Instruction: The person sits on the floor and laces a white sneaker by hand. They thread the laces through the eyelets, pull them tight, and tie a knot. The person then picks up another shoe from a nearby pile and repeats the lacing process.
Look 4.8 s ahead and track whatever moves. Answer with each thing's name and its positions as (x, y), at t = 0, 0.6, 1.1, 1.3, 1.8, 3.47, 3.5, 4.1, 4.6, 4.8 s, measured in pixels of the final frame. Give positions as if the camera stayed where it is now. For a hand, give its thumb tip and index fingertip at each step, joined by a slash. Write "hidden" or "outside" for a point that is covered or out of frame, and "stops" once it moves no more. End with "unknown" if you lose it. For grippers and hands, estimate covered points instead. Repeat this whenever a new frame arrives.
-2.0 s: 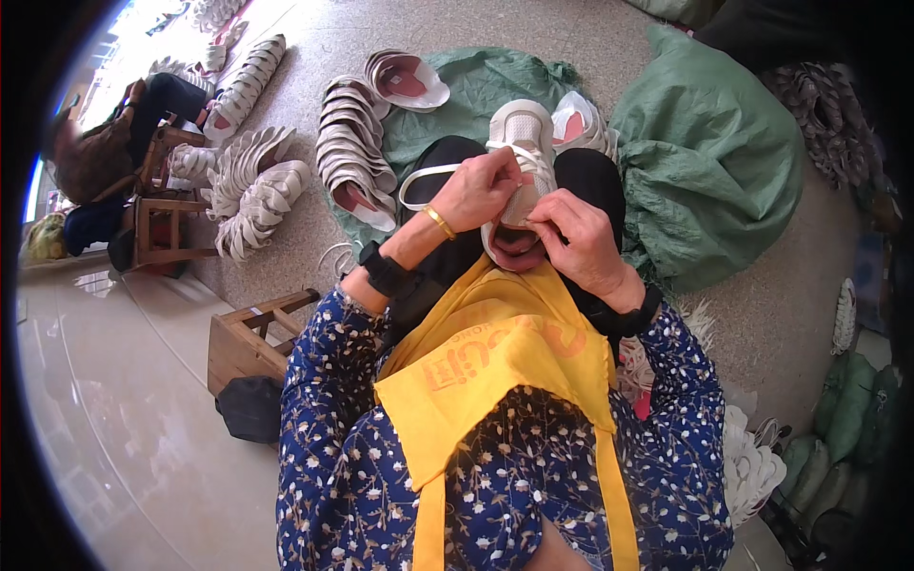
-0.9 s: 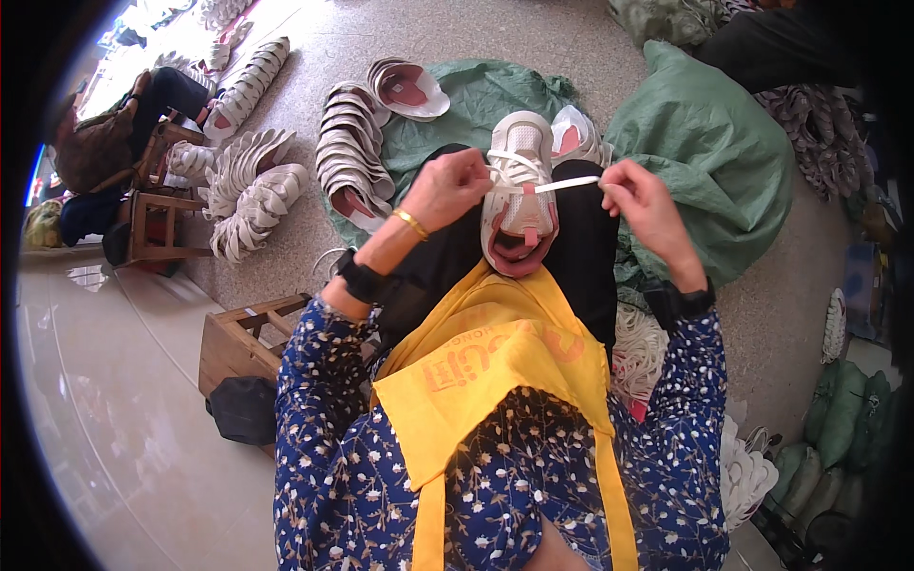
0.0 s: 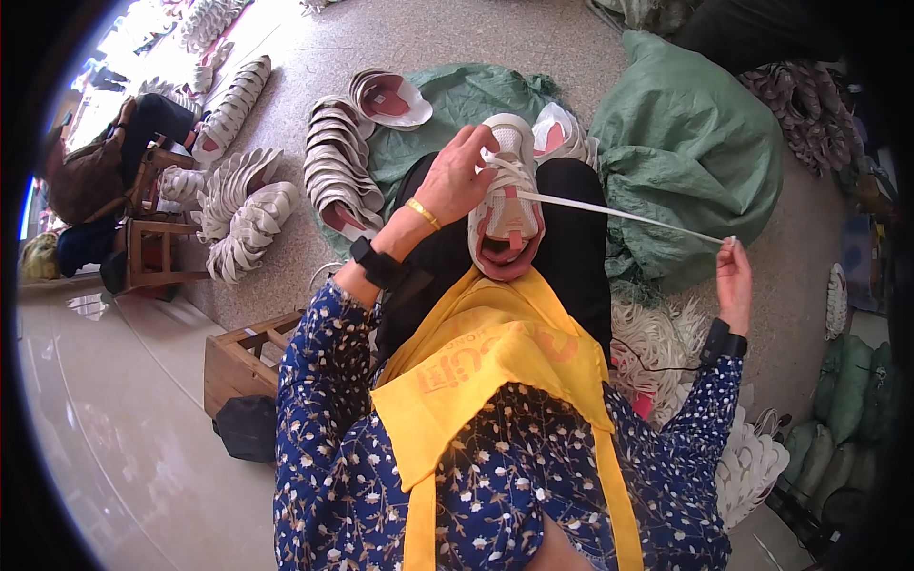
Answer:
white shoelace: (536, 197) (520, 195) (521, 188) (531, 196) (509, 188) (507, 182) (508, 182) (500, 190) (489, 193) (498, 190)
left hand: (493, 168)/(493, 151) (473, 191)/(471, 184) (446, 178)/(443, 181) (482, 191)/(480, 194) (511, 208)/(500, 198) (499, 192)/(490, 187) (500, 191)/(490, 187) (390, 209)/(384, 205) (299, 256)/(291, 252) (396, 218)/(389, 201)
right hand: (738, 243)/(731, 234) (575, 181)/(567, 176) (593, 166)/(603, 200) (635, 181)/(642, 221) (520, 208)/(510, 199) (520, 187)/(528, 185) (520, 186)/(529, 184) (554, 184)/(557, 180) (547, 198)/(539, 185) (555, 197)/(549, 187)

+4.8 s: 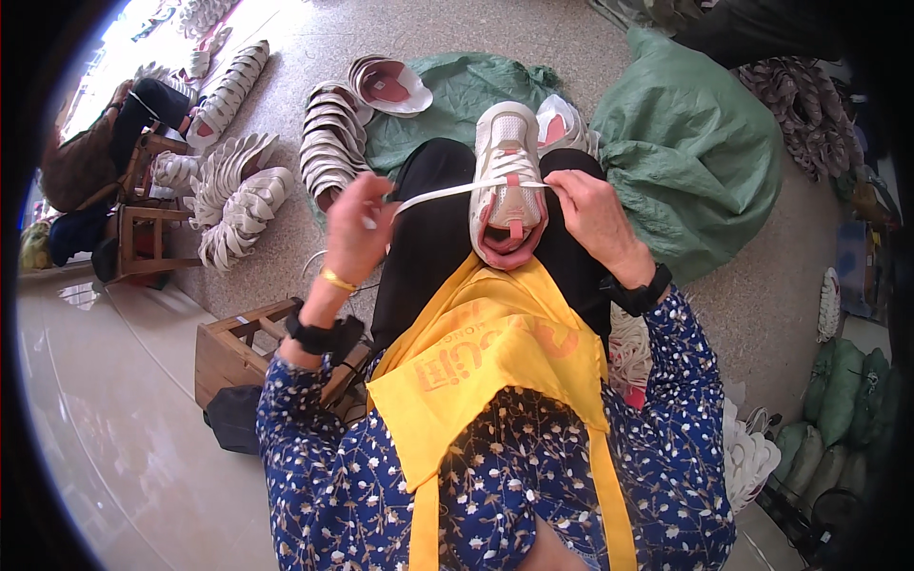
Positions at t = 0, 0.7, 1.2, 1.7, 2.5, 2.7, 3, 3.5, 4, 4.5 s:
left hand: (395, 206)/(388, 188) (418, 212)/(410, 209) (283, 241)/(277, 242) (257, 236)/(250, 237) (384, 219)/(377, 216) (452, 225)/(442, 224) (461, 187)/(452, 190) (466, 188)/(457, 189) stops
right hand: (557, 189)/(552, 178) (608, 173)/(608, 171) (698, 215)/(697, 211) (712, 226)/(711, 223) (614, 186)/(608, 191) (550, 187)/(551, 191) (551, 173)/(549, 171) (544, 183)/(549, 183) (540, 188)/(547, 189) (538, 188)/(545, 188)

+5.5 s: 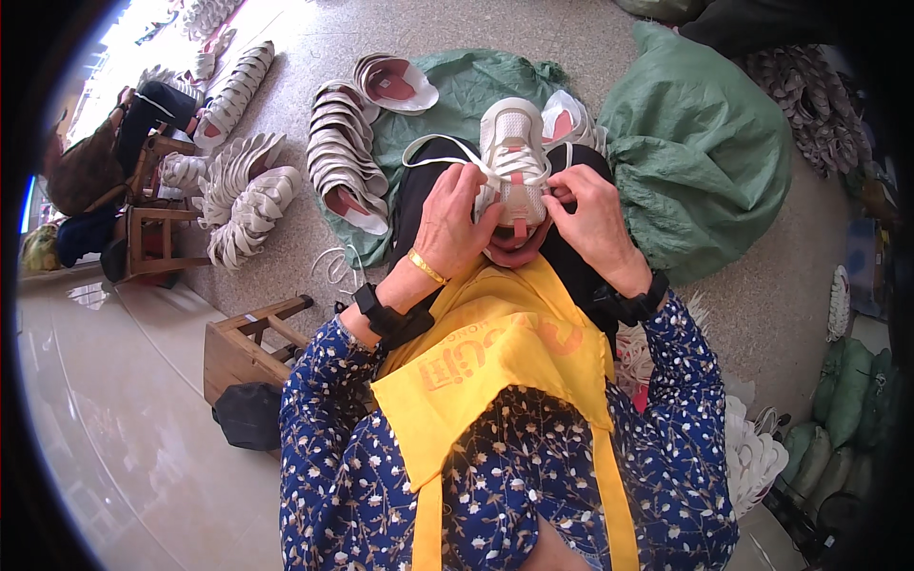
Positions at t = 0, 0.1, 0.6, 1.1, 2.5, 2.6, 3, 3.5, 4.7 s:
white shoelace: (510, 166) (509, 165) (509, 165) (507, 165) (502, 170) (507, 177) (517, 170) (521, 172) (512, 188)
left hand: (493, 207)/(481, 183) (490, 200)/(484, 181) (486, 191)/(481, 180) (483, 191)/(480, 181) (478, 190)/(476, 178) (481, 190)/(478, 182) (484, 183)/(474, 181) (533, 174)/(526, 174) (462, 196)/(448, 175)
right hand: (546, 197)/(553, 186) (550, 193)/(555, 183) (555, 193)/(552, 181) (552, 190)/(548, 183) (544, 213)/(553, 209) (569, 229)/(580, 229) (558, 161)/(565, 170) (537, 150)/(538, 163) (570, 219)/(580, 208)

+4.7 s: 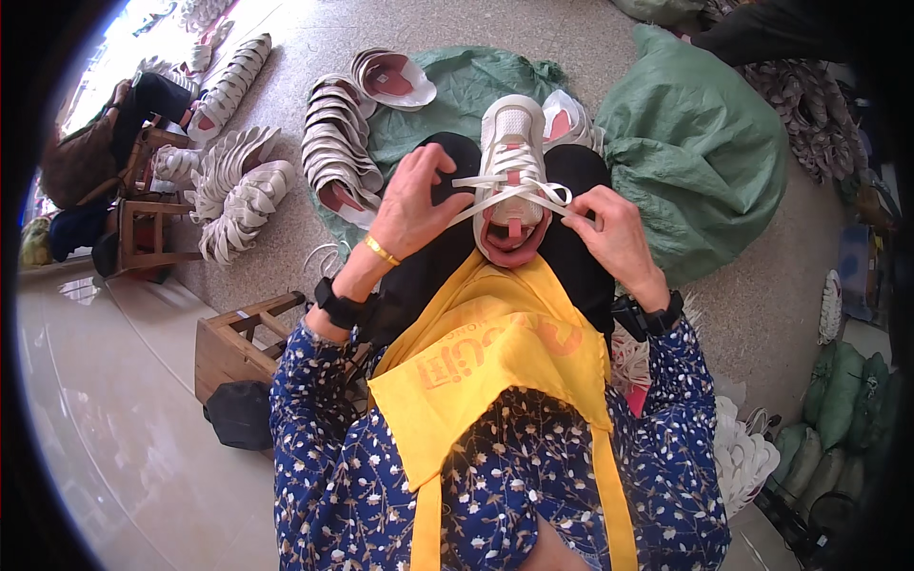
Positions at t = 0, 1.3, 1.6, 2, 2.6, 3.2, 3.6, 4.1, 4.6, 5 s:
left hand: (463, 193)/(449, 170) (497, 195)/(467, 185) (499, 195)/(466, 185) (499, 195)/(467, 181) (471, 202)/(449, 188) (448, 216)/(432, 204) (459, 217)/(444, 211) (450, 209)/(441, 208) (378, 223)/(371, 221) (342, 230)/(337, 228)
right hand: (570, 218)/(580, 208) (558, 201)/(568, 185) (541, 198)/(546, 195) (554, 190)/(555, 197) (546, 196)/(553, 180) (538, 199)/(545, 187) (556, 189)/(564, 169) (572, 210)/(572, 201) (656, 218)/(655, 213) (664, 225)/(663, 222)

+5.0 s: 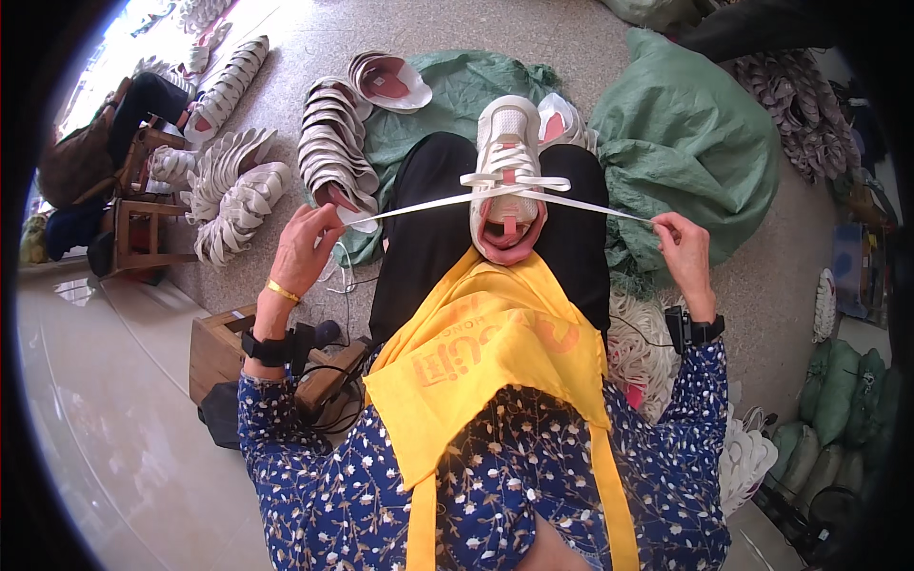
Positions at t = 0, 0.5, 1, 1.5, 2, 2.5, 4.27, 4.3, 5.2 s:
white shoelace: (510, 186) (513, 184) (515, 174) (514, 175) (507, 174) (507, 175) (513, 173) (513, 173) (521, 160)
left hand: (338, 229)/(333, 227) (369, 155)/(363, 156) (472, 214)/(463, 212) (470, 207)/(466, 204) (471, 207)/(466, 202) (469, 193)/(461, 194) (483, 197)/(475, 192) (485, 198)/(476, 193) (483, 185)/(474, 174)
right hand: (659, 224)/(658, 221) (633, 194)/(639, 204) (566, 196)/(565, 195) (553, 194)/(556, 192) (547, 195)/(552, 195) (545, 197)/(550, 194) (545, 196)/(547, 190) (544, 196)/(547, 190) (553, 194)/(555, 185)

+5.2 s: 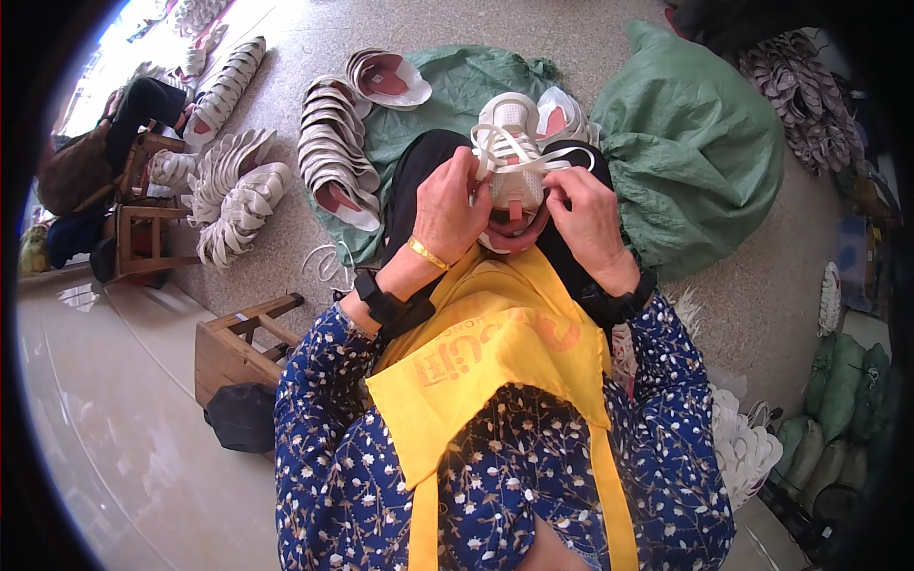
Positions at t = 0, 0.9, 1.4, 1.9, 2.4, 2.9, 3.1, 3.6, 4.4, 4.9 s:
white shoelace: (520, 157) (513, 151) (509, 149) (512, 164) (513, 164) (514, 164) (513, 164) (510, 167) (510, 168) (487, 149)
left hand: (482, 183)/(473, 173) (481, 176)/(461, 165) (481, 174)/(459, 163) (482, 175)/(460, 164) (482, 180)/(462, 166) (482, 180)/(465, 167) (481, 180)/(462, 168) (483, 180)/(464, 168) (487, 198)/(473, 185) (489, 234)/(493, 207)
right hand: (553, 191)/(555, 182) (500, 214)/(505, 206) (496, 184)/(499, 181) (557, 236)/(567, 239) (554, 155)/(551, 148) (551, 176)/(559, 171) (557, 178)/(565, 177) (550, 184)/(548, 174) (543, 189)/(552, 178) (565, 155)/(571, 149)

